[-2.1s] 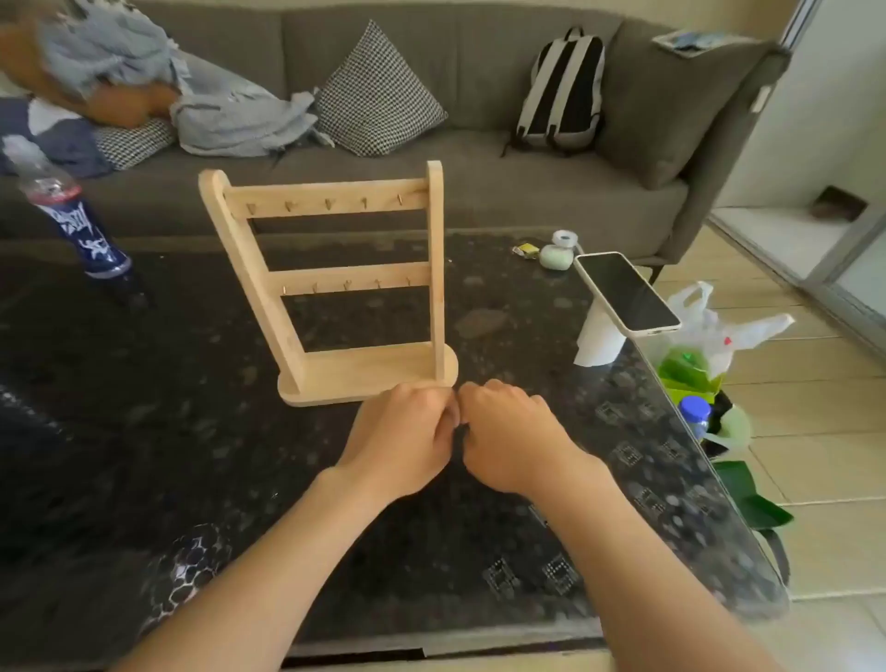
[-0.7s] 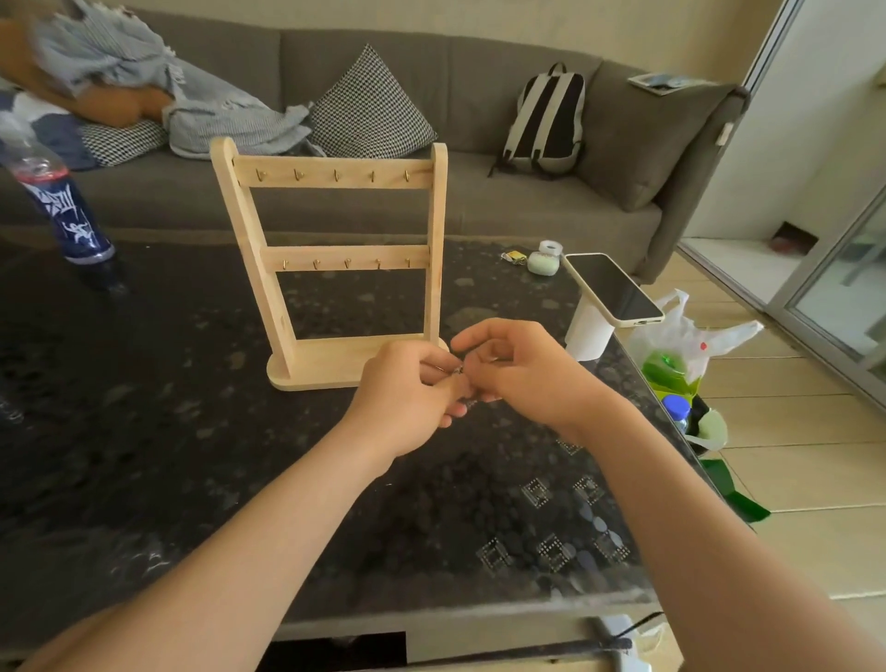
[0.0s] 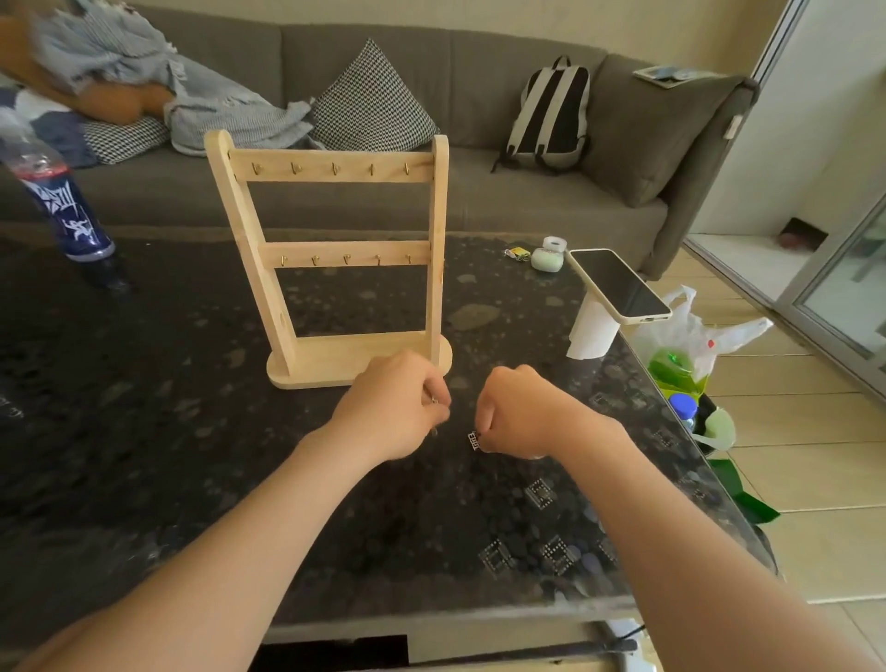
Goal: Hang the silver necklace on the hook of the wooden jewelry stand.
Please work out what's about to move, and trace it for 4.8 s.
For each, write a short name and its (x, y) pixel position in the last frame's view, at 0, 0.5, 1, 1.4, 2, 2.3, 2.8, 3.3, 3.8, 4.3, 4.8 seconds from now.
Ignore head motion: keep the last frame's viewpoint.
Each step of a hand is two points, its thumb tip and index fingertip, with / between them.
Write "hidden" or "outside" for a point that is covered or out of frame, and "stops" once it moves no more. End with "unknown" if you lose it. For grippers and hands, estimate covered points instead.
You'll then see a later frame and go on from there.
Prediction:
thin silver necklace: (458, 396) (455, 413) (440, 363) (435, 351) (443, 336) (440, 333) (453, 349) (438, 352) (433, 356) (426, 350) (429, 341)
chunky silver link chain: (473, 441) (434, 450) stops
left hand: (446, 403)/(450, 397) (444, 420)/(451, 400) (436, 348)/(439, 351) (417, 324)/(425, 325) (404, 331)/(418, 335) (403, 351)/(430, 345) (454, 350)/(461, 338) (444, 336)/(431, 328) (445, 349)/(433, 340) (413, 321)/(425, 327) (421, 318)/(439, 323)
right hand: (488, 433)/(494, 440) (475, 406)/(468, 423) (461, 347)/(450, 373) (456, 325)/(454, 372) (484, 304)/(478, 329) (479, 297)/(471, 326) (464, 284)/(456, 330) (455, 308)/(436, 310) (438, 332)/(451, 318) (444, 338)/(470, 322) (444, 327)/(430, 333)

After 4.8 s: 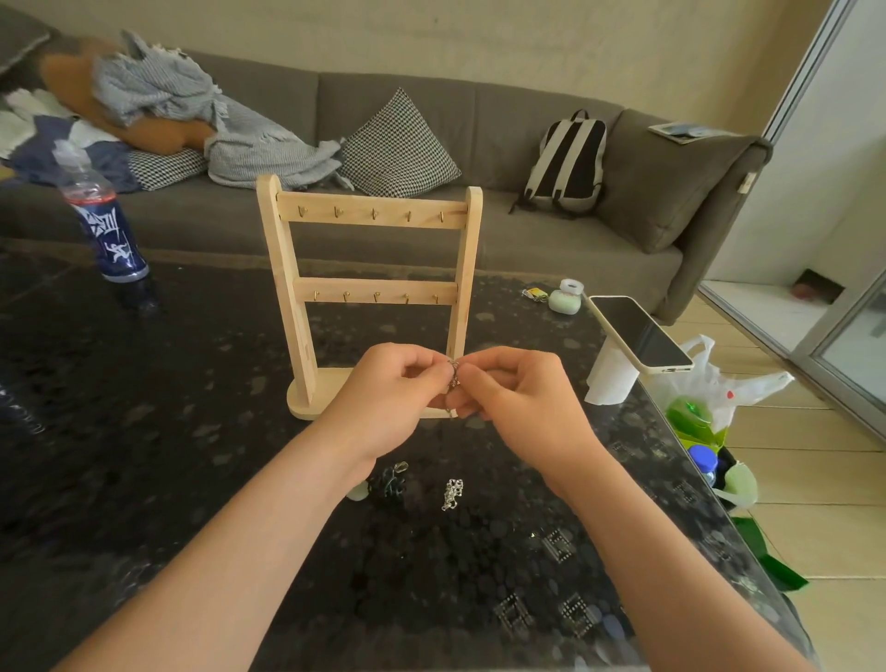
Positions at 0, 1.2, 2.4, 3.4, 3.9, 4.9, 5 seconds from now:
thin silver necklace: (454, 382) (433, 391) (454, 372) (457, 390) (450, 383) stops
left hand: (447, 359)/(465, 365) (431, 349)/(446, 347) (446, 342)/(451, 346) (457, 366)/(462, 372) (451, 348)/(461, 355) (442, 345)/(453, 352) (443, 346)/(457, 357)
right hand: (470, 370)/(455, 374) (464, 374)/(455, 403) (468, 358)/(469, 401) (475, 355)/(458, 383) (470, 367)/(456, 372) stops

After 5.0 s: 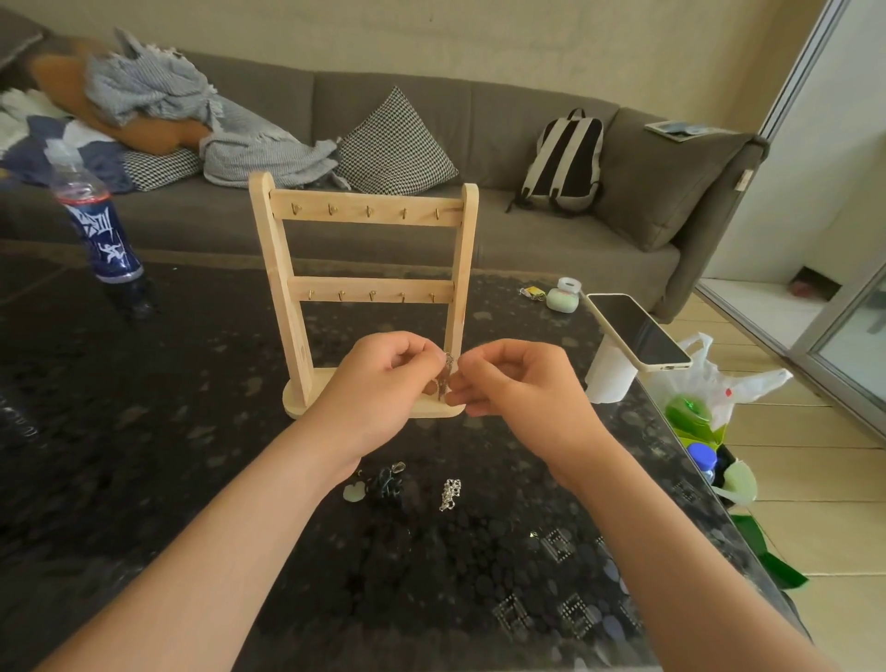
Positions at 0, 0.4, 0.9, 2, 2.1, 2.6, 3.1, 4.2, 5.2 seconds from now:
thin silver necklace: (446, 377) (449, 375) (448, 386) (455, 378) (462, 375) (453, 369) (449, 365) (433, 351) (451, 366)
left hand: (440, 345)/(454, 356) (442, 345)/(456, 355) (458, 352)/(461, 365) (438, 344)/(453, 354) (454, 353)/(474, 378) (437, 342)/(450, 350) (424, 349)/(436, 337) (407, 339)/(422, 328) (425, 356)/(448, 359)
right hand: (468, 361)/(459, 373) (479, 376)/(459, 372) (466, 369)/(457, 367) (482, 355)/(466, 386) (477, 355)/(460, 390) (471, 341)/(474, 393) (457, 369)/(472, 366) (451, 396)/(445, 385) (473, 330)/(458, 338)

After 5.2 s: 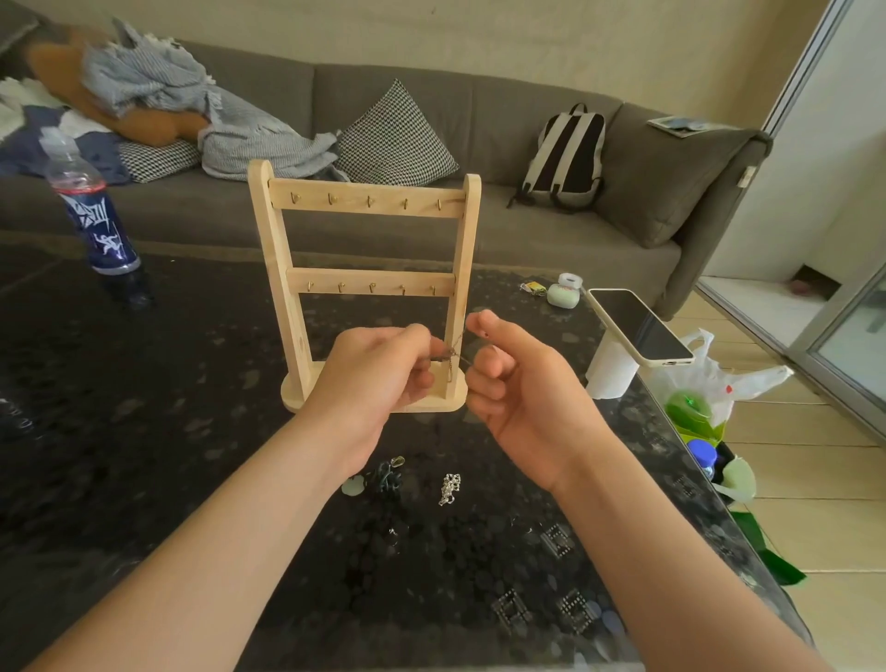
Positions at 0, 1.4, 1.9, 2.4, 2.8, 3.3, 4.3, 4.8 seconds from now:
thin silver necklace: (451, 359) (450, 369) (450, 385) (436, 403) (423, 363) (408, 317) (447, 327) (432, 326)
left hand: (425, 349)/(449, 352) (441, 339)/(454, 356) (448, 367)/(445, 368) (435, 368)/(439, 360) (438, 390)/(430, 409) (384, 304)/(396, 331) (438, 316)/(452, 320) (421, 309)/(430, 318)
right hand: (474, 322)/(459, 330) (467, 345)/(449, 349) (464, 371)/(459, 381) (450, 373)/(444, 391) (436, 378)/(416, 413) (428, 292)/(407, 330) (461, 299)/(434, 325) (464, 324)/(452, 311)

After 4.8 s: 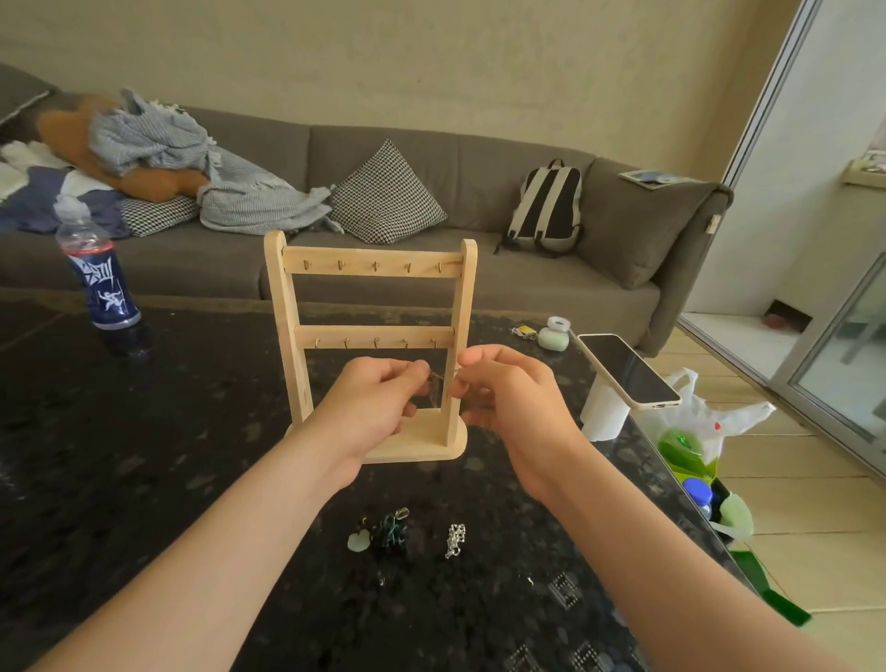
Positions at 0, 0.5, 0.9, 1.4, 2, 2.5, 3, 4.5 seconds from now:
thin silver necklace: (435, 380) (438, 374) (454, 373) (439, 387) (440, 396) (434, 406) (432, 406) (462, 450)
left hand: (423, 363)/(432, 371) (428, 358)/(432, 357) (426, 353)/(437, 351) (435, 353)/(445, 354) (444, 359)/(450, 362) (446, 362)/(453, 364) (443, 365)/(449, 368) (445, 374)/(449, 374)
right hand: (465, 376)/(453, 365) (470, 373)/(453, 353) (486, 389)/(458, 348) (467, 354)/(470, 341) (485, 360)/(485, 349) (488, 387)/(452, 411) (470, 395)/(466, 385) (455, 389)/(456, 397)

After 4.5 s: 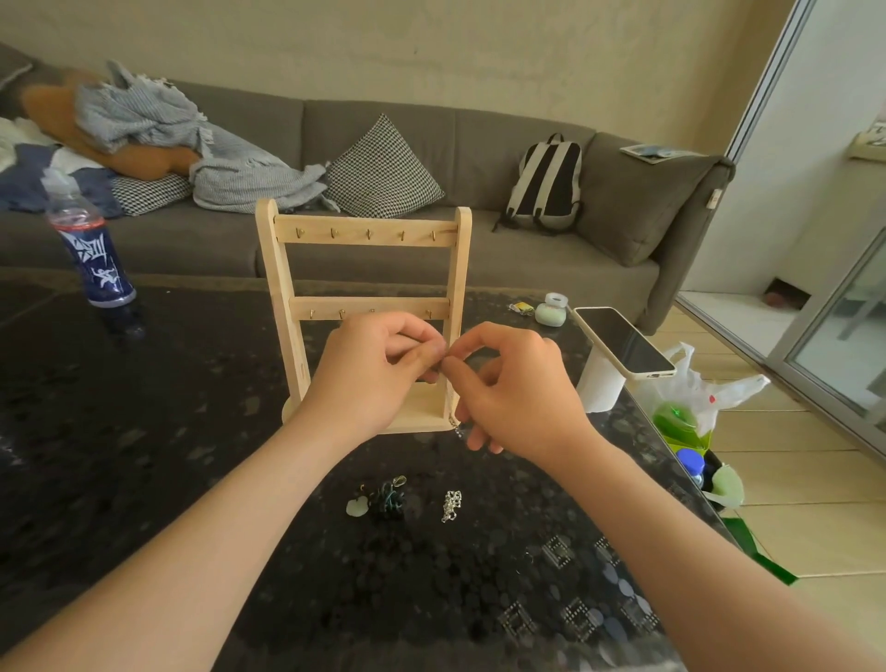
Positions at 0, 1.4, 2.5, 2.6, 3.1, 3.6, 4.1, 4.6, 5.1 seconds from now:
thin silver necklace: (457, 416) (461, 378) (446, 356) (443, 351) (445, 361) (453, 365) (451, 352) (439, 360) (428, 353)
left hand: (440, 341)/(444, 342) (448, 353)/(461, 363) (435, 349)/(429, 338) (430, 342)/(426, 328) (418, 359)/(432, 361) (446, 363)/(457, 374) (432, 342)/(448, 370) (428, 349)/(438, 370) (413, 342)/(416, 349)
right hand: (449, 356)/(451, 364) (471, 349)/(475, 345) (460, 395)/(441, 390) (453, 391)/(438, 390) (478, 373)/(458, 375) (477, 334)/(467, 348) (468, 327)/(485, 366) (450, 358)/(450, 373) (455, 352)/(455, 345)

